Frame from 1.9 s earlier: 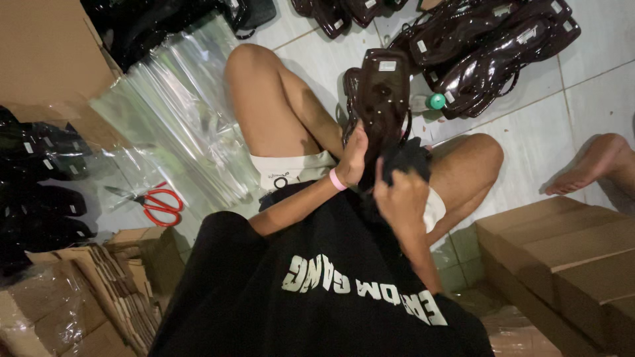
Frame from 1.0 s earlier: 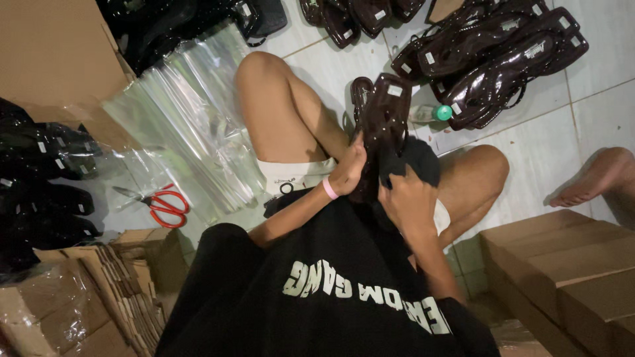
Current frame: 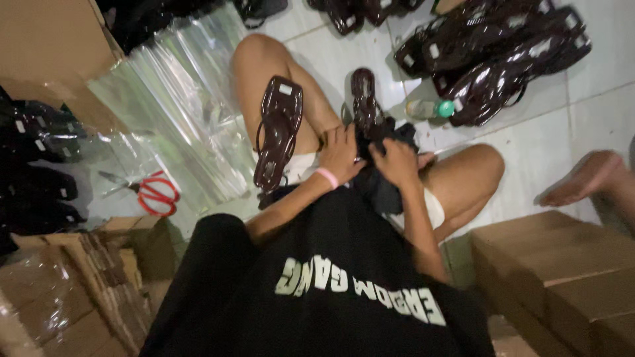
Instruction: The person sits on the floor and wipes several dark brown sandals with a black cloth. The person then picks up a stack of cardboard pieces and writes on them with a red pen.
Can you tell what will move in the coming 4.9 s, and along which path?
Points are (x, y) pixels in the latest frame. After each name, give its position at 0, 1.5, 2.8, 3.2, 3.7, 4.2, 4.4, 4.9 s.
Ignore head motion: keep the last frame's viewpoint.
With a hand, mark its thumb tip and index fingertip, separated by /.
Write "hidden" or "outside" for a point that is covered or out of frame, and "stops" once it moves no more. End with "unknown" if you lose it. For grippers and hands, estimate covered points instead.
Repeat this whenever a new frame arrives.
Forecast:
black cloth: (389, 169) (379, 155) (383, 145) (390, 151) (374, 161) (377, 176) (381, 167) (385, 168)
dark brown sandal: (278, 133) (278, 133) (278, 133) (278, 133) (278, 133) (291, 124) (308, 91) (387, 37)
dark brown sandal: (366, 111) (344, 108) (354, 116) (359, 125) (316, 183) (355, 131) (357, 126) (403, 100)
left hand: (364, 162)/(350, 122) (323, 100)/(366, 107) (332, 103)/(367, 111) (340, 112)/(371, 131) (330, 162)/(325, 189) (290, 135)/(274, 123) (308, 117)/(297, 105) (394, 100)/(378, 54)
right hand: (370, 146)/(384, 148) (346, 162)/(359, 164) (349, 164)/(361, 163) (359, 159)/(373, 164) (366, 154)/(371, 154) (399, 155)/(396, 148) (401, 155)/(396, 147) (411, 157)/(407, 152)

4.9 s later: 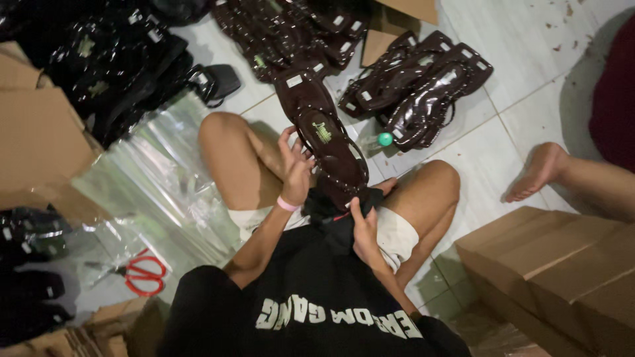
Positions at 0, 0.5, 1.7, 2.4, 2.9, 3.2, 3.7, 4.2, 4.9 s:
black cloth: (337, 213) (394, 184) (350, 187) (345, 193) (350, 189) (360, 191) (349, 182) (334, 177) (321, 197)
small clear bottle with green cap: (375, 143) (375, 143) (359, 139) (362, 153) (365, 149) (370, 165) (362, 155) (321, 137) (286, 131)
dark brown sandal: (306, 109) (465, 130) (454, 124) stops
dark brown sandal: (332, 154) (471, 121) (457, 119) stops
dark brown sandal: hidden hidden (252, 41) (253, 40) (197, 41) (209, 139) (207, 163) (169, 150) (281, 143)
dark brown sandal: hidden hidden (260, 48) (266, 45) (216, 56) (257, 154) (249, 190) (241, 194) (238, 182)
left hand: (320, 157)/(297, 124) (477, 142)/(471, 117) (270, 40)/(270, 45) (274, 29)/(253, 33) (214, 66)/(199, 58) (235, 161)/(214, 137) (222, 165)/(203, 145) (137, 168)/(198, 145) (266, 170)/(282, 145)
right hand: (355, 198)/(353, 194) (453, 174)/(457, 166) (358, 144)/(373, 142) (363, 153)/(372, 147) (372, 145)/(404, 148) (404, 154)/(402, 156) (390, 147)/(386, 149) (327, 132)/(346, 132) (293, 198)/(307, 206)

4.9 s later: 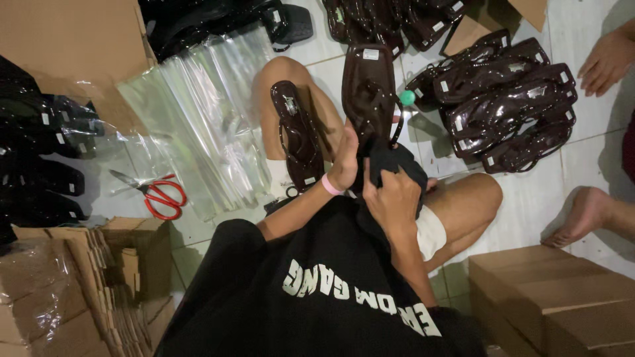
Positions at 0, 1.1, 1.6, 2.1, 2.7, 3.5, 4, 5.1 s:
black cloth: (395, 177) (399, 169) (400, 168) (408, 160) (412, 164) (446, 180) (439, 187) (378, 175)
dark brown sandal: (370, 107) (383, 120) (394, 129) (399, 136) (402, 135) (460, 157) (467, 179) (319, 174)
dark brown sandal: (297, 136) (297, 136) (297, 136) (297, 136) (297, 136) (297, 136) (297, 136) (287, 125)
left hand: (347, 131)/(367, 109) (359, 142)/(383, 120) (370, 149)/(382, 118) (355, 131)/(390, 127) (349, 119)/(392, 134) (388, 133)/(418, 144) (423, 175)/(423, 172) (291, 158)/(267, 130)
right hand: (364, 168)/(376, 181) (369, 165)/(376, 155) (377, 169)/(385, 166) (386, 160)/(395, 163) (387, 185)/(394, 180) (407, 191)/(417, 187) (435, 181)/(447, 168) (369, 149)/(385, 159)

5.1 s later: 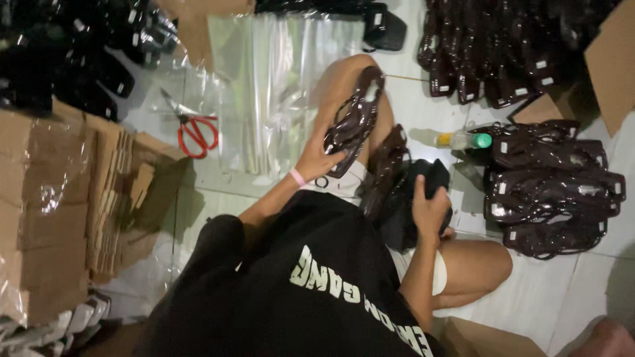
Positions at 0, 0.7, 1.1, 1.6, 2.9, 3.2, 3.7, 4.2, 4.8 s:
black cloth: (415, 203) (426, 196) (436, 201) (464, 200) (418, 209) (416, 210) (425, 194) stops
dark brown sandal: (385, 174) (385, 174) (385, 174) (385, 174) (395, 178) (388, 177) (383, 181) (374, 168) (479, 202)
dark brown sandal: (354, 119) (410, 142) (425, 146) (431, 158) (402, 166) (398, 164) (394, 152) (373, 126) (506, 160)
left hand: (346, 151)/(336, 116) (372, 184)/(381, 147) (378, 181)/(395, 144) (383, 188)/(408, 154) (376, 198)/(374, 171) (381, 197)/(374, 155) (392, 173)/(394, 159) (383, 151)/(363, 134) (399, 144)/(410, 137)
right hand: (419, 176)/(428, 191) (406, 165)/(418, 178) (414, 179)/(428, 190) (401, 200)/(423, 204) (426, 177)/(427, 176) (409, 176)/(416, 171) (415, 161)/(423, 151) (389, 184)/(399, 160) (449, 244)/(471, 223)

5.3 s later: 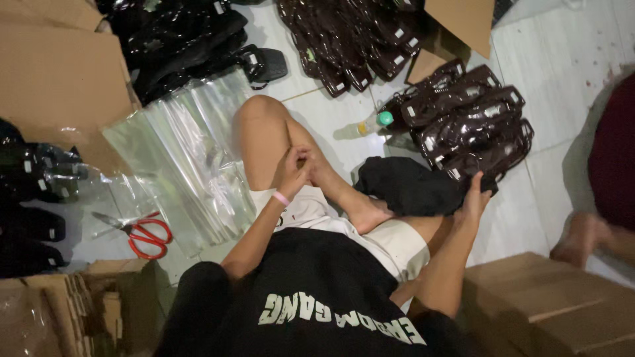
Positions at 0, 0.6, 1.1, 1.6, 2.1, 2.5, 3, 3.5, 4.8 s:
black cloth: (412, 188) (394, 187) (360, 171) (357, 173) (373, 174) (372, 176) (378, 139) (387, 171) (367, 202)
small clear bottle with green cap: (375, 123) (375, 123) (361, 127) (359, 129) (369, 141) (397, 144) (358, 92) (363, 92) (363, 92)
dark brown sandal: hidden (307, 18) (308, 19) (247, 54) (204, 105) (232, 105) (351, 183) (360, 156) (373, 136)
dark brown sandal: hidden (312, 21) (316, 24) (296, 106) (313, 164) stops
left hand: (314, 159)/(310, 150) (333, 22)/(302, 15) (323, 24)/(310, 23) (263, 92)/(258, 82) (231, 118)/(223, 109) (208, 117)/(244, 105) (314, 155)/(355, 165) (326, 133)/(364, 142) (339, 137)/(375, 142)
right hand: (479, 176)/(482, 172) (421, 174)/(433, 176) (364, 133)/(378, 132) (360, 132)/(375, 127) (405, 132)/(409, 132) (418, 143)/(408, 141) (360, 90)/(375, 106) (391, 150)/(392, 154) (354, 187)/(363, 205)

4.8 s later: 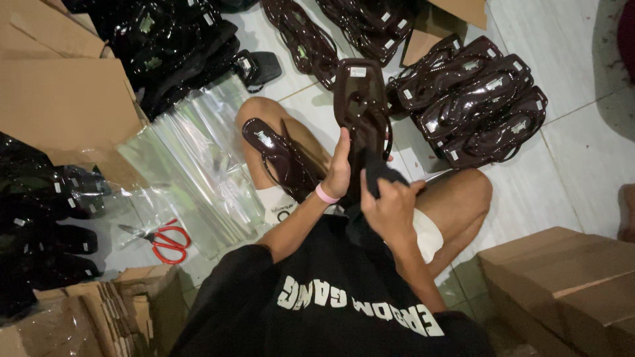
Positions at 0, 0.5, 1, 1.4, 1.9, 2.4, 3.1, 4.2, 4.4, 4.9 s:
black cloth: (377, 193) (393, 183) (391, 186) (393, 213) (466, 243) (423, 218) (417, 203) (427, 183) (415, 200) (414, 211)
dark brown sandal: (361, 119) (379, 136) (380, 136) (352, 180) (397, 191) (397, 191) (397, 191) (397, 191) (397, 191) (440, 180)
dark brown sandal: (281, 159) (281, 159) (281, 159) (281, 159) (308, 163) (442, 138) (442, 97) (528, 96) hidden (470, 158)
left hand: (342, 130)/(380, 131) (360, 145)/(383, 144) (362, 151)/(378, 148) (356, 172)/(352, 166) (283, 164)/(292, 142) (354, 145)/(344, 126) (362, 136)/(386, 120) (368, 165)/(383, 138) (369, 169)/(384, 143) (394, 184)/(395, 163)
right hand: (362, 179)/(373, 197) (367, 171)/(379, 179) (367, 177)/(379, 183) (391, 213)/(401, 220) (527, 262)/(537, 254) (438, 197)/(433, 210) (392, 189)/(402, 202) (403, 196)/(408, 190) (401, 211)/(405, 201) (426, 192)/(427, 186)

